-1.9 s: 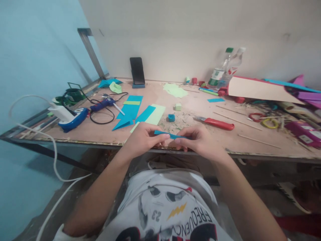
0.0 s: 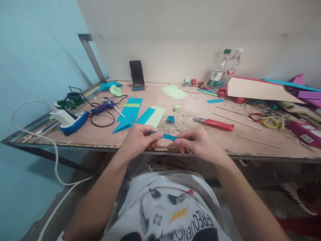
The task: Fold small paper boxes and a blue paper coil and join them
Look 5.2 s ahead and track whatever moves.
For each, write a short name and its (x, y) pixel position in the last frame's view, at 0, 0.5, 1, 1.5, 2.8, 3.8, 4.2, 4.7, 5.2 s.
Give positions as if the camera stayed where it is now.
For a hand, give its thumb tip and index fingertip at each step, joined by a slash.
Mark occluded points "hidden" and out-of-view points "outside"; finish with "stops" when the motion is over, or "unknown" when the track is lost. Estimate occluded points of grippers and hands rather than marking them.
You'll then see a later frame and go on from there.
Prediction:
folded blue paper strip: (170, 137) (170, 133) (176, 137) (186, 130) (175, 130) (173, 133) stops
left hand: (167, 135)/(159, 144) (162, 131)/(157, 139) (172, 136)/(167, 143) (180, 136)/(181, 138) (166, 132)/(165, 135) (169, 135)/(169, 138) (168, 135)/(171, 132) (167, 135)/(171, 131) (167, 134)/(168, 135)
right hand: (174, 141)/(182, 153) (177, 134)/(176, 136) (174, 138)/(172, 137) (186, 127)/(187, 129) (184, 128)/(183, 129) (177, 138)/(176, 135) stops

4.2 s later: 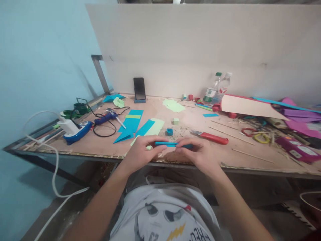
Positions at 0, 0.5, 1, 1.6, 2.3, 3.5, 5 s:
folded blue paper strip: (171, 144) (171, 145) (170, 145) (166, 146) (167, 163) (165, 174) (172, 166)
left hand: (166, 146)/(169, 144) (165, 146)/(169, 143) (165, 146)/(166, 146) (167, 148)/(168, 142) (175, 146)/(175, 150) (174, 159)/(173, 160) (168, 168)/(165, 183)
right hand: (177, 149)/(176, 150) (176, 148)/(175, 150) (176, 149)/(175, 149) (172, 149)/(169, 151) (169, 154)/(172, 162) (175, 160)/(176, 164) (174, 162)/(175, 166)

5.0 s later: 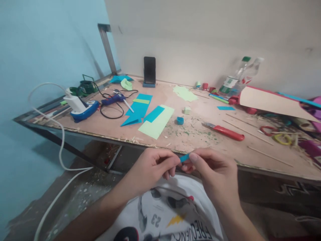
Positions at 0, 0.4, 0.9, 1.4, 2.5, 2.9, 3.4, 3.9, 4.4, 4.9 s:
folded blue paper strip: (184, 158) (184, 159) (183, 162) (181, 162) (186, 164) (186, 166) (191, 169) (191, 170) (191, 171) (189, 172)
left hand: (179, 160)/(175, 174) (179, 159)/(174, 174) (177, 163)/(172, 176) (173, 164)/(170, 178) (167, 165)/(170, 170) (168, 169)/(171, 169) (166, 171)/(166, 174) (176, 166)/(171, 176) (174, 167)/(169, 176) (174, 170)/(169, 181)
right hand: (188, 154)/(189, 158) (188, 154)/(187, 156) (186, 155)/(187, 160) (188, 154)/(188, 159) (187, 160)/(185, 163) (183, 163)/(182, 164) (176, 165)/(177, 169) (175, 167)/(176, 171) (176, 167)/(175, 170) (177, 171)/(174, 171)

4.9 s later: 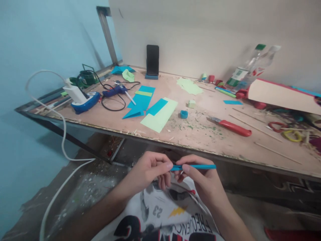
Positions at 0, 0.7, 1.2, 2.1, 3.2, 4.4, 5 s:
folded blue paper strip: (194, 167) (187, 158) (190, 155) (193, 161) (200, 142) (190, 139) (190, 139)
left hand: (178, 164)/(173, 175) (174, 160)/(169, 164) (177, 157)/(170, 161) (185, 159)/(177, 174) (189, 144)/(188, 139) (185, 140)/(185, 142) (185, 139)/(186, 141)
right hand: (181, 165)/(178, 165) (204, 156)/(194, 156) (206, 150)/(202, 166) (193, 157)/(192, 170) (213, 137)/(209, 151) (196, 143)/(195, 146) (196, 143)/(197, 148)

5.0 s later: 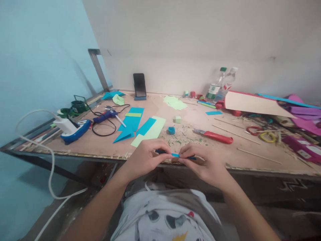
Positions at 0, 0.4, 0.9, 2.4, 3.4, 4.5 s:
folded blue paper strip: (176, 155) (176, 153) (176, 154) (172, 150) (176, 153) (177, 153)
left hand: (171, 156)/(172, 158) (173, 153)/(177, 152) (171, 154)/(176, 157) (161, 147)/(154, 158) (172, 151)/(170, 159) (170, 152)/(166, 161)
right hand: (181, 158)/(182, 164) (182, 155)/(181, 161) (180, 155)/(173, 156) (183, 148)/(189, 160) (180, 155)/(178, 161) (184, 153)/(187, 166)

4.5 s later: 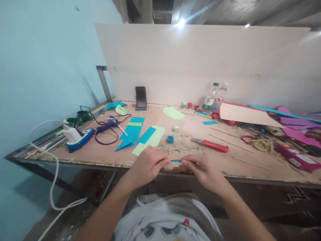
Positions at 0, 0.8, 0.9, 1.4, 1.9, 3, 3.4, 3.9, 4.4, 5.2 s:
folded blue paper strip: (176, 161) (179, 162) (178, 162) (178, 156) (177, 154) (171, 155) (172, 159) (171, 162) (171, 160) (172, 159)
left hand: (169, 159)/(165, 168) (175, 161)/(172, 167) (175, 161)/(172, 166) (171, 156)/(167, 165) (166, 151)/(164, 160) (168, 154)/(169, 158) (170, 158)/(170, 161) (171, 163)/(170, 165) (170, 162)/(170, 165) (170, 158)/(170, 161)
right hand: (181, 160)/(184, 173) (181, 163)/(178, 169) (182, 161)/(180, 168) (187, 156)/(188, 164) (187, 155)/(192, 170) (174, 154)/(170, 157) (174, 158)/(172, 163) (172, 163)/(171, 168) (173, 160)/(171, 165) (174, 161)/(171, 166)

